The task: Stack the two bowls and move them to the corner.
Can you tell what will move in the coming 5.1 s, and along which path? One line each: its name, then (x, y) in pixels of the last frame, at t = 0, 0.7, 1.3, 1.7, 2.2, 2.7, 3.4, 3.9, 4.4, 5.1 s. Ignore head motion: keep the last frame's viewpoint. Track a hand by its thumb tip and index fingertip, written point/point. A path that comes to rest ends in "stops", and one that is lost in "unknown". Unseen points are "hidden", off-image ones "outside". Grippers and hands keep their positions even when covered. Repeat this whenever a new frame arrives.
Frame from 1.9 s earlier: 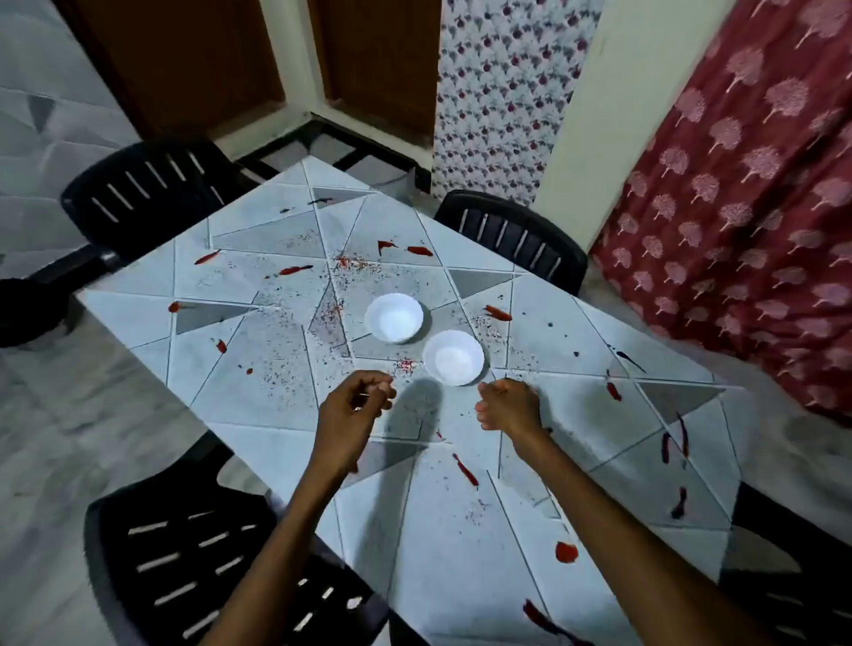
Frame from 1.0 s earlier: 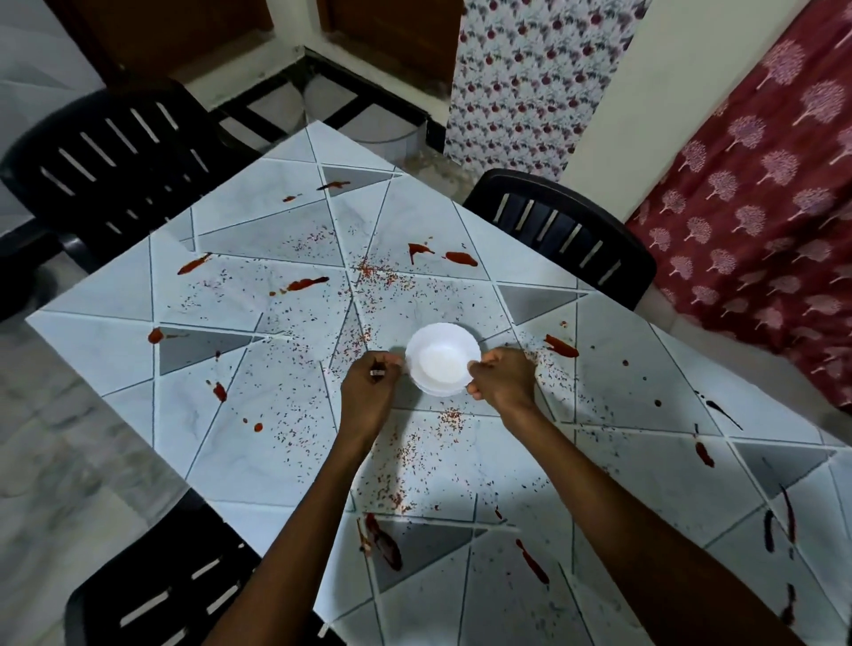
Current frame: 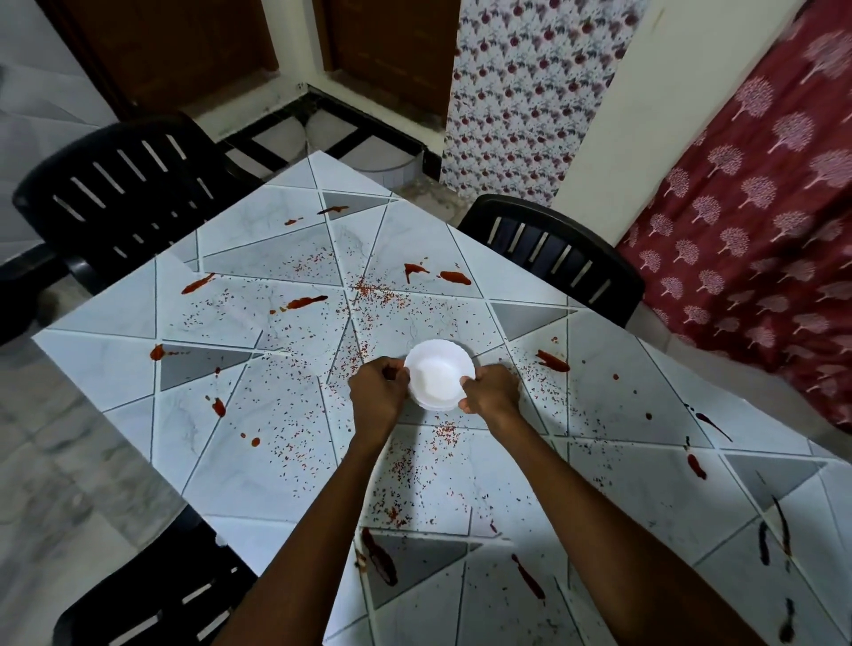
white bowl: (438, 374) outside outside hidden outside outside outside outside outside outside
white bowl: (438, 378) (513, 629) outside outside outside outside outside outside outside outside
left hand: (407, 372)/(410, 370) (463, 633)/outside outside outside outside outside outside outside outside outside
right hand: (465, 380)/(469, 385) (560, 608)/(542, 620) outside outside outside outside outside outside outside outside

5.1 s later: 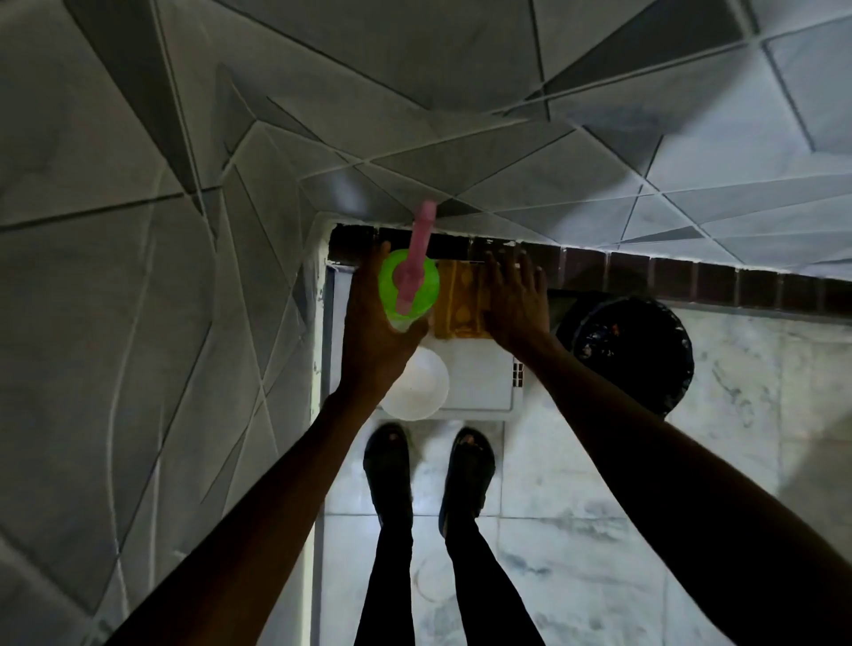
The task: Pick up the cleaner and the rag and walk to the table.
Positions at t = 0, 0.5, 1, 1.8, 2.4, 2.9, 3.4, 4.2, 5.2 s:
green spray bottle with pink nozzle: (409, 281) (405, 284) outside hidden hidden hidden hidden hidden hidden
yellow-orange rag: (469, 298) (484, 300) outside hidden hidden hidden hidden hidden hidden
left hand: (437, 319)/(382, 253) (442, 308)/(405, 242) unknown
right hand: (479, 311)/(491, 254) (496, 309)/(505, 303) outside unknown

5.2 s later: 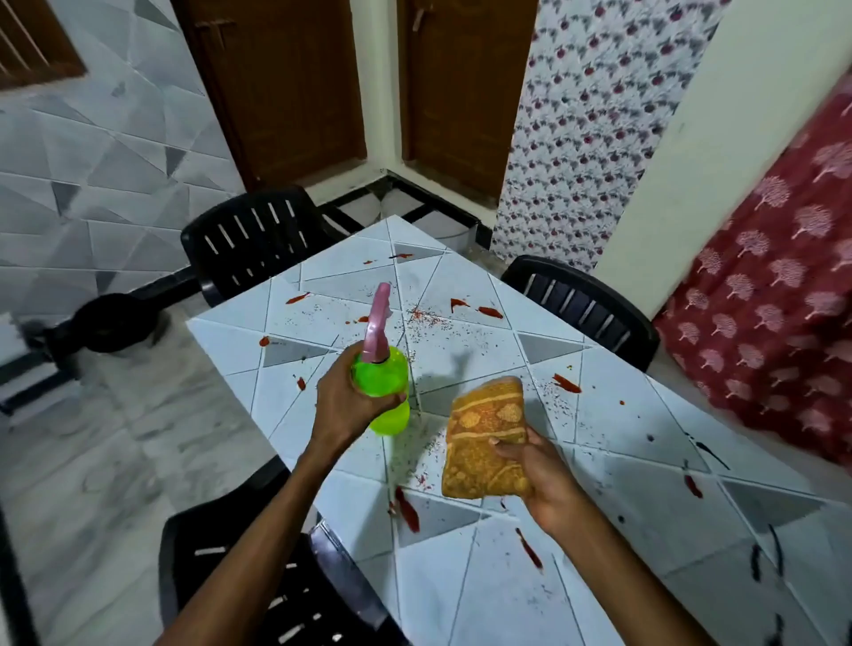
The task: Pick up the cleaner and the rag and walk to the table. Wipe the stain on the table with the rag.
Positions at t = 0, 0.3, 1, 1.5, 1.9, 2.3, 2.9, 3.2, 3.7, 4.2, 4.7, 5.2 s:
green spray bottle with pink nozzle: (382, 381) (358, 327) (363, 318) (395, 344) stops
yellow-orange rag: (486, 438) (457, 397) (465, 386) (577, 517) (810, 645) outside (792, 600) (803, 607) (652, 498) (735, 522) (650, 440) (647, 474)
left hand: (403, 402)/(380, 355) (373, 337)/(354, 304) (384, 338)/(335, 309) (574, 468)/(568, 459) (784, 581)/(756, 577) outside/(814, 617) (766, 586)/(736, 561) (645, 505)/(627, 480) (577, 471)/(568, 442) (590, 449)/(577, 428) (566, 433)/(552, 413) (540, 423)/(533, 403)
right hand: (486, 448)/(487, 426) (454, 405)/(455, 386) (463, 391)/(463, 374) (586, 511)/(575, 483) outside/(814, 624) outside (796, 592)/(802, 574) (791, 586)/(797, 575) (656, 501)/(667, 472) (744, 516)/(749, 491) (658, 452)/(654, 421) (645, 484)/(652, 449)

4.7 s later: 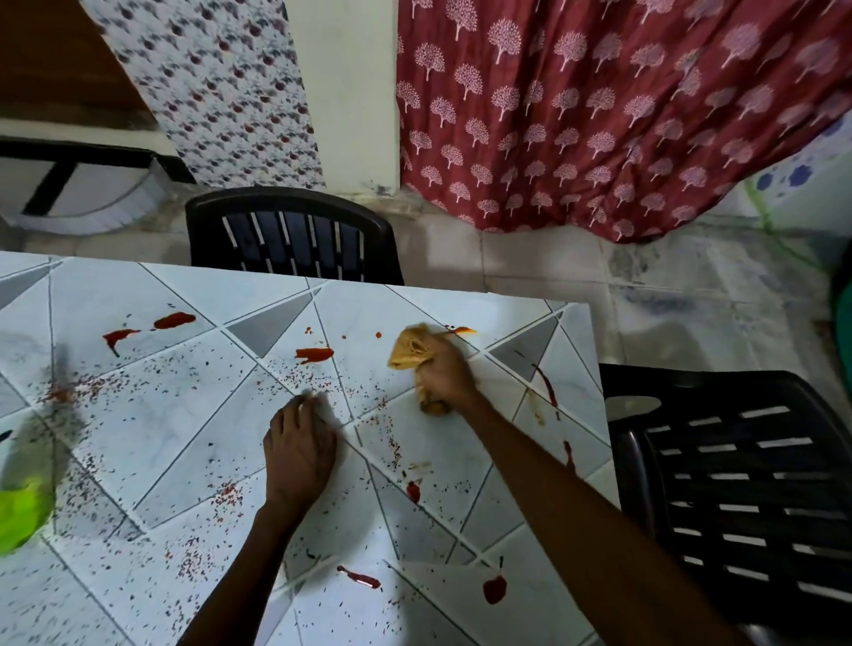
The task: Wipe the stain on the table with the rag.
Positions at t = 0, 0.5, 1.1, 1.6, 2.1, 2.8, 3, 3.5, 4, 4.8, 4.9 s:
yellow-orange rag: (418, 362) (425, 414) (256, 425) (398, 396) (231, 424) (202, 379) (168, 426) (446, 447) (395, 467) (598, 583) (598, 596)
left hand: (333, 426)/(314, 403) (302, 434)/(285, 410) (233, 491)/(212, 450) (215, 453)/(203, 438) (184, 452)/(162, 435) (146, 465)/(152, 437) (126, 495)/(126, 461) (256, 489)/(238, 455) (285, 517)/(264, 479) (341, 607)/(307, 552) outside/(309, 585)
right hand: (429, 372)/(413, 338) (427, 428)/(418, 383) (264, 423)/(237, 405) (403, 393)/(393, 365) (229, 416)/(211, 404) (208, 374)/(187, 362) (171, 427)/(148, 403) (449, 438)/(441, 415) (389, 466)/(395, 433) (601, 583)/(592, 551) (595, 591)/(584, 562)

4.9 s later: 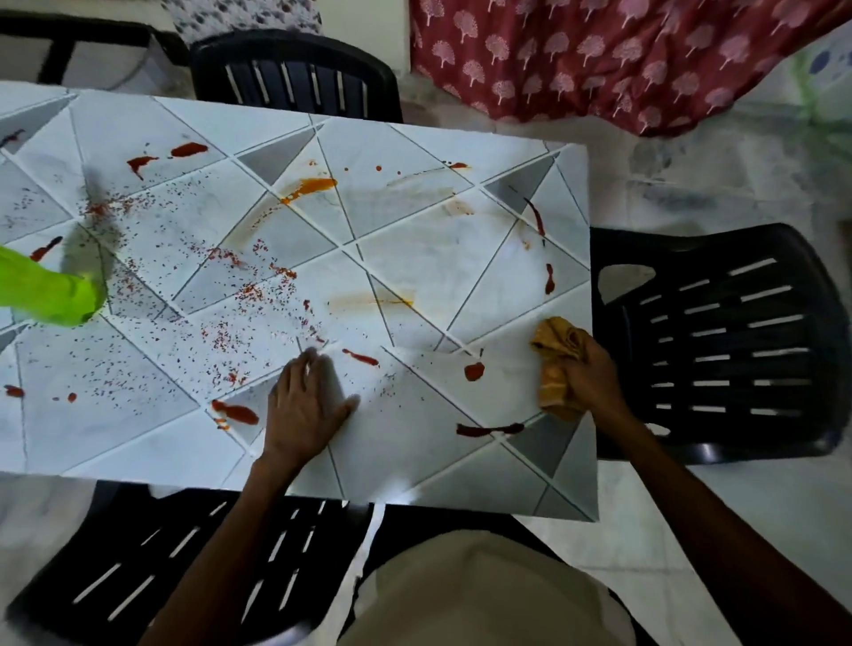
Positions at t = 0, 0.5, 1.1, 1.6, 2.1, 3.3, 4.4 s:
yellow-orange rag: (558, 365) (363, 356) (531, 461) (414, 404) (226, 334) (167, 288) (143, 344)
left hand: (357, 395)/(319, 358) (364, 430)/(319, 380) (356, 435)/(315, 383) (307, 436)/(282, 391) (191, 365)/(168, 336) (160, 347)/(156, 310) (117, 400)/(120, 362)
right hand: (556, 362)/(549, 341) (364, 348)/(351, 332) (520, 449)/(529, 418) (412, 388)/(422, 375) (227, 333)/(226, 300) (151, 281)/(170, 258) (133, 337)/(161, 307)

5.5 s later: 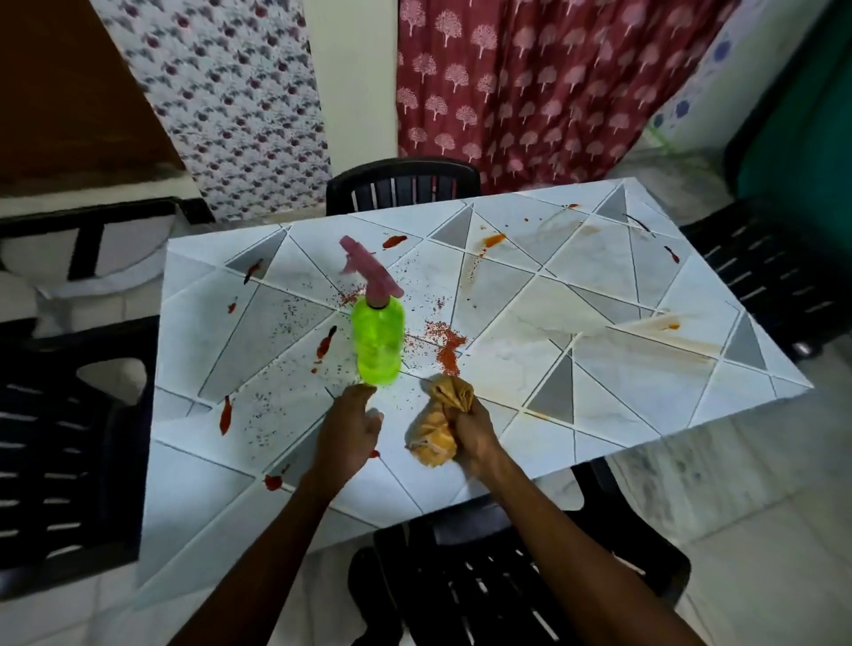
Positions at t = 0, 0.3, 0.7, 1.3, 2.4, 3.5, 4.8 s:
green spray bottle with pink nozzle: (378, 330) (378, 330) (400, 326) (612, 318) (664, 337) stops
yellow-orange rag: (441, 420) (461, 419) (487, 402) (660, 430) (649, 423) (513, 280) (436, 227)
left hand: (377, 413)/(370, 396) (386, 380)/(341, 343) (420, 344)/(393, 315) (641, 343)/(613, 298) (563, 358)/(551, 348) (408, 294)/(401, 272) (348, 280)/(333, 273)
right hand: (445, 421)/(438, 403) (469, 410)/(466, 399) (499, 388)/(496, 381) (678, 419)/(653, 415) (652, 418)/(648, 406) (514, 272)/(512, 264) (437, 225)/(439, 219)

